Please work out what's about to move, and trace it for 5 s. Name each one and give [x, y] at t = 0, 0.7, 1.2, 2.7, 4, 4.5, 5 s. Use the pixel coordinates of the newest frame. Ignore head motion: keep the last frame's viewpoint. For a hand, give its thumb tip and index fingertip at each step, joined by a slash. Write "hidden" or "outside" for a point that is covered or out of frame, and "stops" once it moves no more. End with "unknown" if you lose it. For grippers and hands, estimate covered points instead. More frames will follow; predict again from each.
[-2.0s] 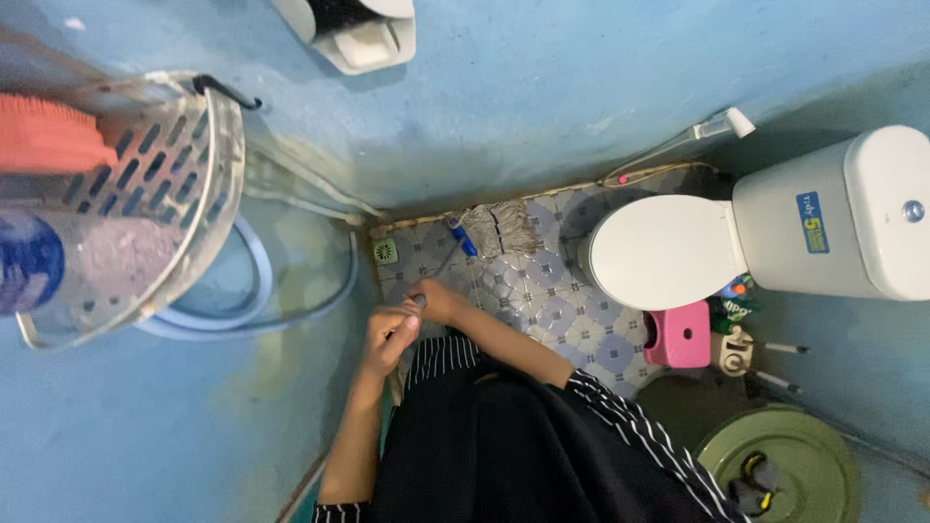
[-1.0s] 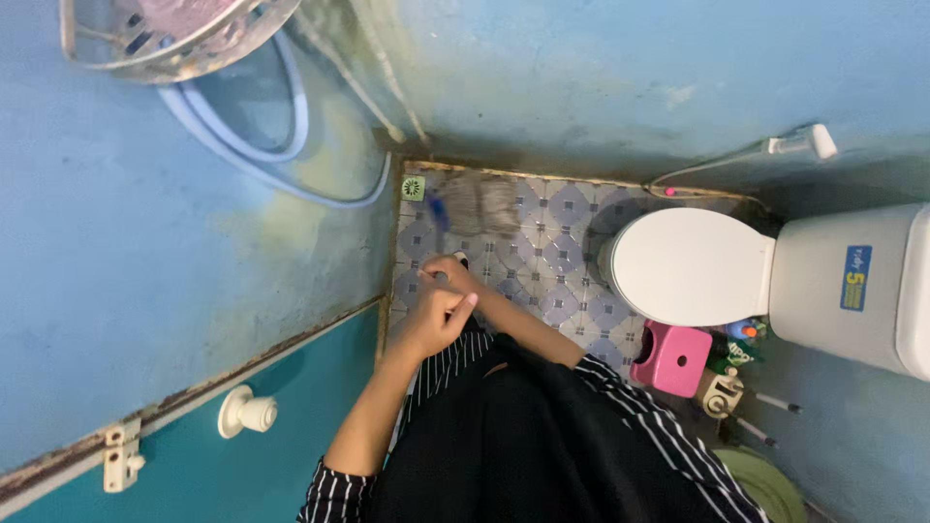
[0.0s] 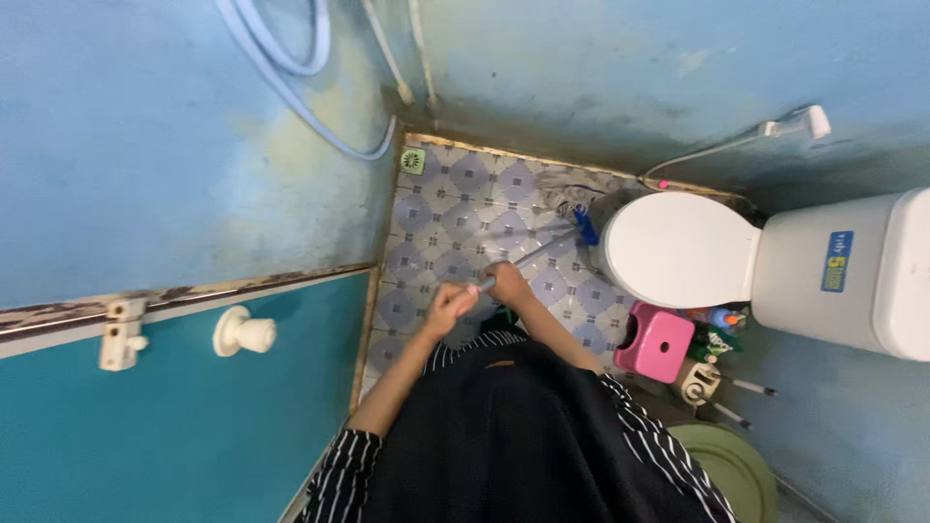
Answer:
string mop with blue clamp and gray handle: [581, 227] [381, 251] [467, 307] [490, 381] [410, 437] [580, 414] [504, 414]
left hand: [473, 287]/[458, 309] [435, 347]/[408, 363] [423, 396]/[399, 386] [464, 520]/[441, 507] outside [503, 498]/[484, 499] [432, 522]/outside
right hand: [477, 284]/[486, 283] [383, 301]/[392, 300] [422, 334]/[428, 330] [444, 412]/[451, 409] [418, 476]/[428, 472] [503, 444]/[506, 445] [428, 433]/[437, 435]

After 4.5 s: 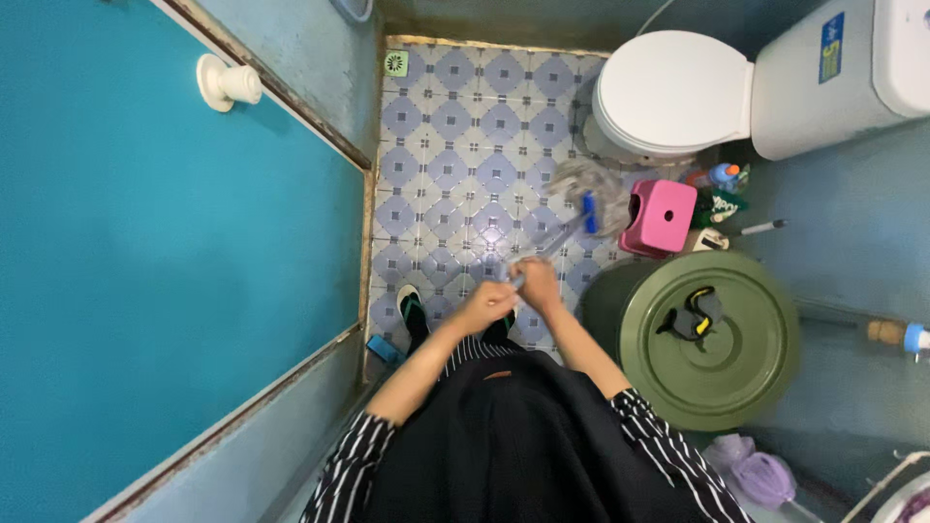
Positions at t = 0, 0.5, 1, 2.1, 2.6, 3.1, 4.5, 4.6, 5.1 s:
string mop with blue clamp and gray handle: [587, 215] [509, 215] [378, 205] [529, 155] [620, 212] [568, 247] [603, 332] [607, 321] [651, 167]
left hand: [517, 301]/[498, 309] [445, 304]/[423, 315] [389, 313]/[366, 309] [461, 150]/[433, 139] [518, 151]/[496, 141] [595, 138]/[566, 125] [532, 232]/[529, 209] [539, 218]/[536, 194] [598, 75]/[590, 43]
right hand: [512, 277]/[515, 279] [435, 272]/[444, 276] [375, 259]/[389, 263] [441, 167]/[446, 159] [510, 172]/[513, 173] [540, 170]/[537, 174] [544, 240]/[541, 246] [549, 230]/[548, 235] [583, 102]/[588, 105]

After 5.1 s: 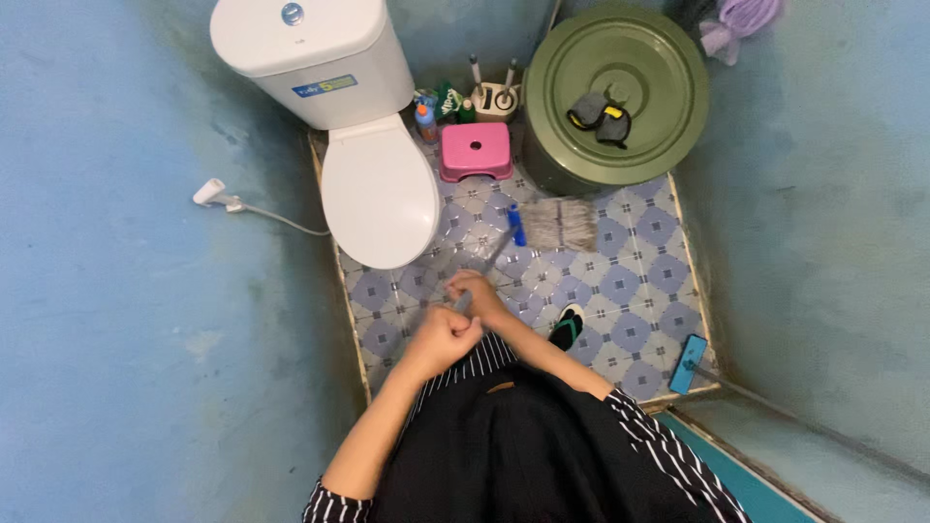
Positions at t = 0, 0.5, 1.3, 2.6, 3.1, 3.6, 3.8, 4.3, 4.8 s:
string mop with blue clamp and gray handle: [516, 227] [491, 247] [702, 240] [722, 178] [728, 177] [727, 155] [710, 178] [599, 234] [577, 228]
left hand: [480, 324]/[452, 340] [444, 322]/[414, 321] [739, 314]/[705, 308] [762, 361]/[732, 355] [755, 325]/[726, 325] [714, 325]/[692, 321] [691, 306]/[661, 304] [517, 280]/[491, 302] [445, 264]/[440, 289]
right hand: [451, 294]/[451, 288] [427, 284]/[433, 284] [644, 282]/[645, 274] [686, 285]/[688, 286] [682, 270]/[695, 280] [653, 273]/[661, 274] [634, 260]/[641, 268] [490, 273]/[490, 268] [449, 268]/[456, 262]

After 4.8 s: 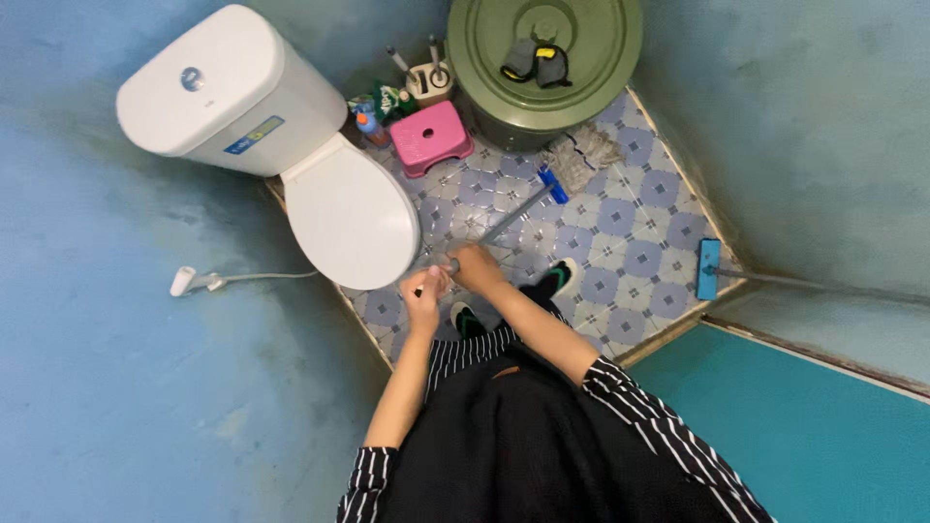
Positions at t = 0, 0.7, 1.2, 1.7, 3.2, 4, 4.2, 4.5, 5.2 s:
string mop with blue clamp and gray handle: [551, 186] [653, 122] [608, 116] [669, 136] [605, 227] [540, 304] [583, 347] [575, 356] [570, 373]
left hand: [434, 270]/[438, 294] [553, 195]/[543, 221] [512, 167]/[495, 200] [529, 186]/[517, 212] [459, 250]/[435, 266] [415, 315]/[385, 316] [464, 329]/[435, 331] [460, 345]/[428, 344] [474, 378]/[458, 358]
right hand: [443, 268]/[448, 260] [539, 207]/[542, 202] [493, 195]/[493, 191] [540, 206]/[533, 194] [462, 252]/[472, 256] [425, 285]/[431, 291] [467, 315]/[473, 320] [458, 322]/[466, 325] [484, 329]/[486, 338]

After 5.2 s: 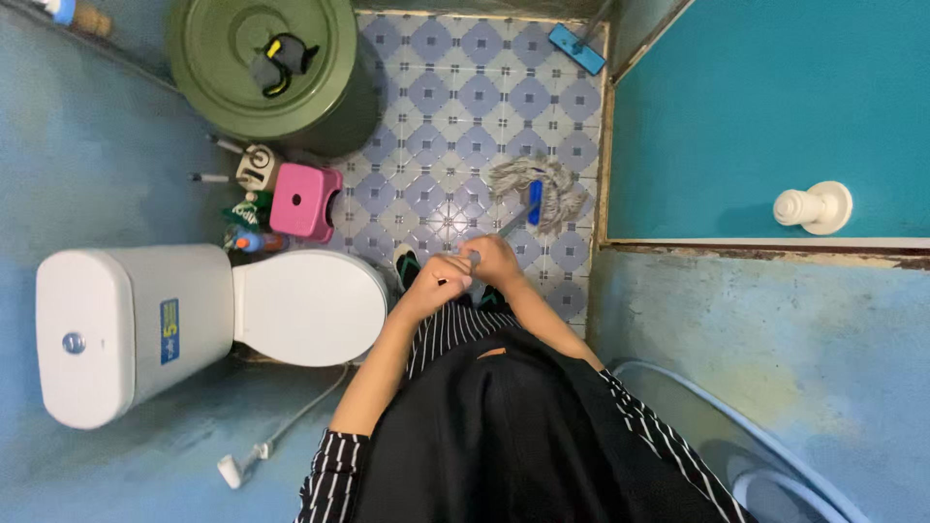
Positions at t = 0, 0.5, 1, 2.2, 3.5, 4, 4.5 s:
string mop with blue clamp and gray handle: [533, 203] [530, 163] [383, 113] [477, 163] outside [486, 9] [494, 186]
left hand: [468, 282]/[446, 285] [414, 243]/[402, 262] [353, 212]/[331, 224] [477, 266]/[465, 284] [439, 26]/[430, 46] [458, 107]/[450, 125] [449, 199]/[426, 212]
right hand: [456, 254]/[467, 259] [430, 242]/[439, 240] [359, 210]/[362, 206] [449, 254]/[454, 247] [437, 57]/[437, 52] [445, 128]/[448, 121] [437, 210]/[443, 204]

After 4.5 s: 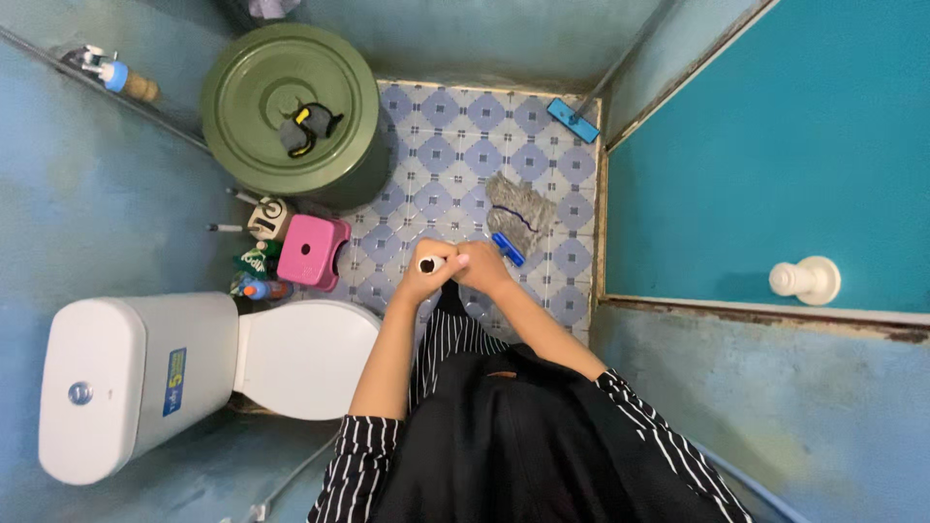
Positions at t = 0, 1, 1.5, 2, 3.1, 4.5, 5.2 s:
string mop with blue clamp and gray handle: [506, 248] [546, 148] [575, 130] [590, 240] [588, 237] [595, 279] [587, 200]
left hand: [466, 260]/[443, 271] [479, 200]/[455, 208] [479, 126]/[464, 155] [511, 203]/[488, 225] [469, 201]/[454, 232] [519, 212]/[505, 243] [491, 222]/[473, 245]
right hand: [448, 268]/[453, 262] [478, 200]/[483, 211] [493, 184]/[491, 176] [512, 248]/[512, 239] [479, 221]/[481, 236] [511, 248]/[515, 250] [503, 228]/[504, 230]

